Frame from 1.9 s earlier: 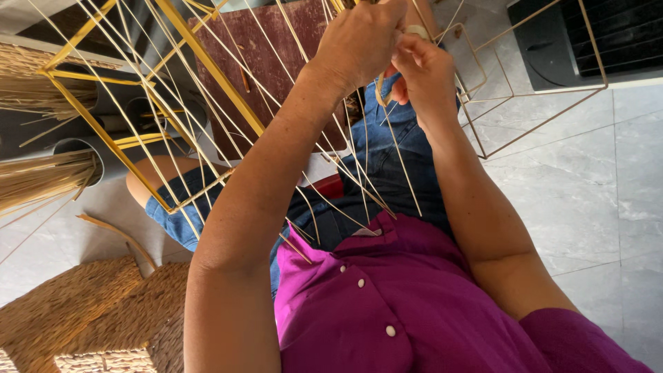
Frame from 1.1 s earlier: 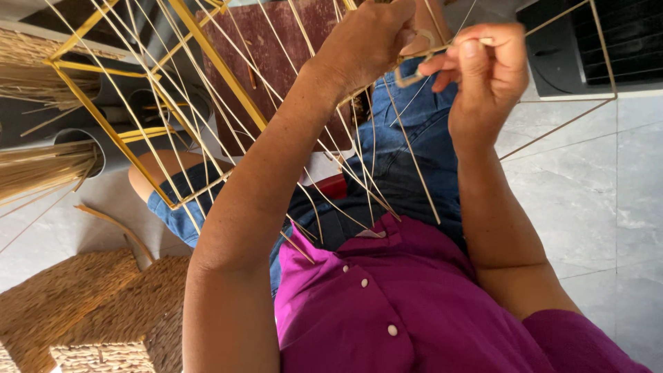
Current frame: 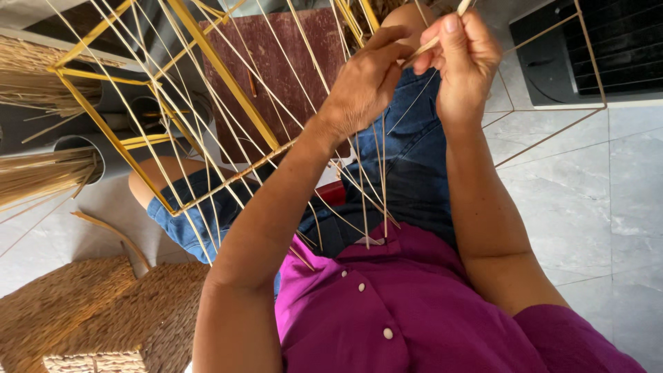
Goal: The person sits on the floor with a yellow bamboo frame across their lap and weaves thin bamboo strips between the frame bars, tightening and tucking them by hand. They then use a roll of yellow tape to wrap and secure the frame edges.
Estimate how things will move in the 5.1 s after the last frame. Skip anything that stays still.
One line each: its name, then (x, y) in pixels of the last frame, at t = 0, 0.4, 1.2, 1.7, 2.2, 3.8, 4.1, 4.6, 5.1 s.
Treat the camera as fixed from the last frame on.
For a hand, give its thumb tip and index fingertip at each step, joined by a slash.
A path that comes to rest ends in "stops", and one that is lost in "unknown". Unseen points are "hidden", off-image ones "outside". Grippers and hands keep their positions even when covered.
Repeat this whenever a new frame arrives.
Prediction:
metal scissors: hidden hidden hidden hidden hidden outside outside outside (481, 119)
flat tan binding strip: (433, 41) (433, 34) outside (416, 5) stops
left hand: (400, 59)/(411, 50) (403, 69)/(412, 55) (397, 43)/(398, 18) (368, 77)/(372, 58) (370, 113)/(379, 95) outside outside (88, 166)/(81, 156) (108, 178)/(104, 175)
right hand: (450, 19)/(431, 38) (440, 15)/(425, 36) (450, 44)/(481, 18) (454, 32)/outside (482, 24)/(485, 22) outside outside outside (472, 141)/(485, 102)

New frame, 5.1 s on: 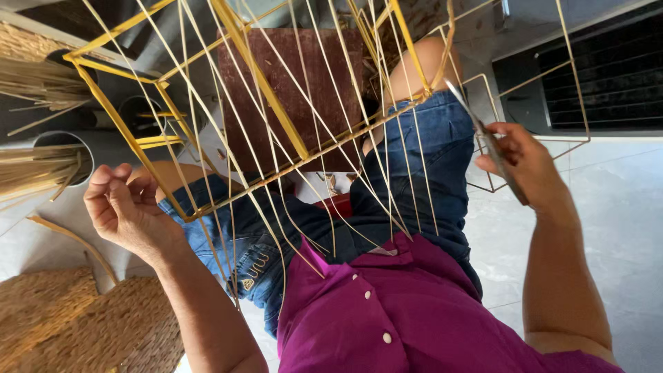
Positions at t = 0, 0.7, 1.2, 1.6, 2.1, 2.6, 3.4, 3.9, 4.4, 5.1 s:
metal scissors: (489, 143) (496, 141) (479, 122) (499, 108) (490, 120) (484, 121) (483, 105) outside hidden hidden
left hand: (112, 179)/(108, 175) (123, 196)/(117, 191) (133, 200)/(128, 194) (92, 169)/(86, 159) outside outside unknown
right hand: (478, 163)/(489, 128) (491, 159)/(493, 130) (469, 138)/(467, 120) (488, 124)/(490, 109) (481, 133)/(489, 113) (476, 138)/(486, 116) (473, 119)/(485, 96) outside unknown

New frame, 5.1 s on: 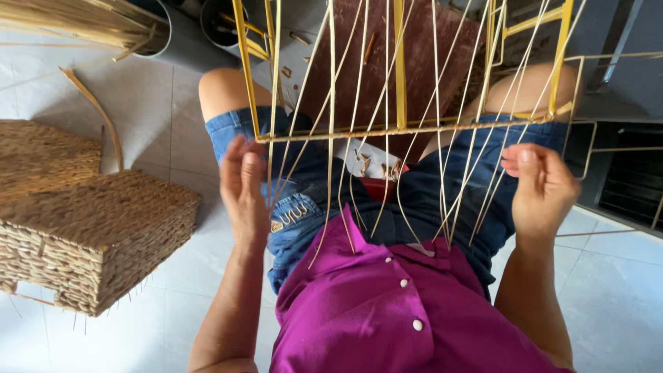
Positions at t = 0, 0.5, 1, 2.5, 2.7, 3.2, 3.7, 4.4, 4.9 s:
yellow box frame: (399, 52) (399, 52) (399, 52) (399, 31) (392, 28) (390, 44) (383, 41) (385, 45) (391, 47)
bunch of thin pale bamboo strips: (383, 98) (386, 109) (375, 66) (387, 92) stops
left hand: (251, 154)/(247, 136) (364, 181)/(380, 155) (335, 211)/(357, 195) (240, 135)/(257, 134) (233, 123)/(248, 124) (228, 126)/(244, 128) (228, 125)/(239, 131) (230, 125)/(243, 129) (232, 125)/(247, 127)
right hand: (532, 153)/(521, 155) (461, 165)/(437, 147) (427, 207)/(411, 194) (538, 140)/(531, 124) (534, 146)/(529, 131) (507, 149)/(499, 152) (484, 150)/(468, 152) (521, 142)/(513, 138) (525, 109)/(555, 80)

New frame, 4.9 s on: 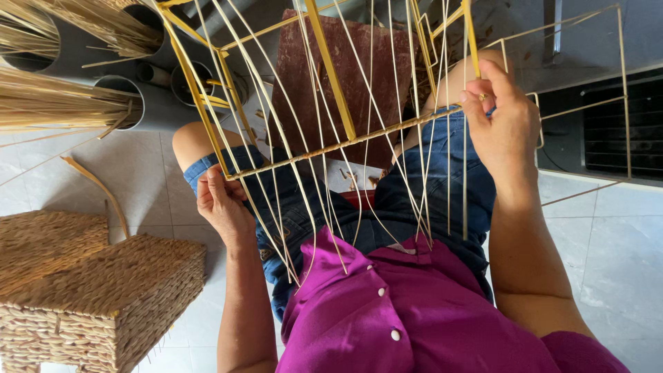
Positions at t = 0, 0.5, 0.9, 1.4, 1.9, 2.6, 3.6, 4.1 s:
yellow box frame: (331, 73) (334, 76) (333, 73) (329, 66) (329, 62) (323, 63) (227, 48) (234, 85)
bunch of thin pale bamboo strips: (337, 114) (337, 114) (337, 114) (332, 99) (315, 68) (313, 34) (234, 36) (200, 30)
left hand: (208, 172)/(223, 171) (211, 170)/(225, 168) (209, 169)/(221, 166) (239, 116)/(200, 97) (257, 20)/(276, 26) outside outside (299, 9)/(317, 5)
right hand: (466, 96)/(482, 65) (467, 86)/(477, 63) (462, 80)/(469, 60) (397, 43)/(427, 1) (343, 14)/outside (345, 21)/(339, 1) (391, 128)/(379, 115) (376, 177)/(367, 168)

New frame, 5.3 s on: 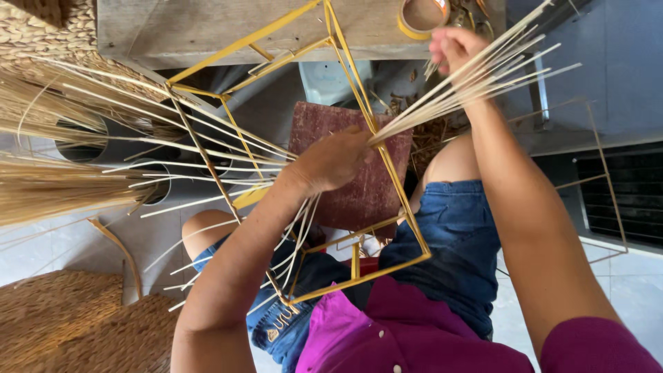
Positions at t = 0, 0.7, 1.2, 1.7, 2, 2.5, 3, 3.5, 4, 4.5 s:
bunch of thin pale bamboo strips: (347, 148) (343, 165) (346, 154) (342, 144) (342, 141) (345, 138) (351, 143) (347, 144) (355, 142) (358, 141)
left hand: (369, 154)/(370, 147) (370, 160)/(376, 151) (383, 146)/(369, 141) (380, 136)/(368, 134) (380, 138)/(366, 134) (379, 138)/(378, 119) (373, 128)/(371, 111) (388, 137)/(385, 127) (400, 125)/(401, 117) (406, 132)/(404, 121)

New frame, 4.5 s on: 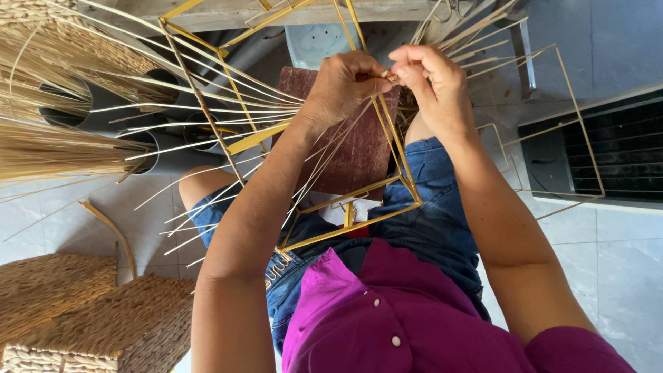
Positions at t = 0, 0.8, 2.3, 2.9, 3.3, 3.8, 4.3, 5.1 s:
yellow box frame: (293, 119) (293, 119) (291, 117) (293, 119) (293, 119) (299, 112) (305, 129) (364, 105)
bunch of thin pale bamboo strips: (342, 95) (341, 96) (338, 97) (343, 97) (342, 94) (345, 91) (319, 106) (377, 32)
left hand: (389, 86)/(387, 75) (382, 91)/(373, 79) (376, 95)/(366, 85) (381, 87)/(378, 79) (385, 95)/(389, 78) (382, 93)/(386, 82) (350, 240)/(356, 226) (365, 267)/(376, 259)
right hand: (399, 72)/(399, 60) (381, 95)/(390, 90) (402, 76)/(405, 72) (401, 78)/(402, 74) (401, 87)/(407, 79) (404, 79)/(409, 77) (404, 197)/(400, 185) (559, 193)/(553, 181)

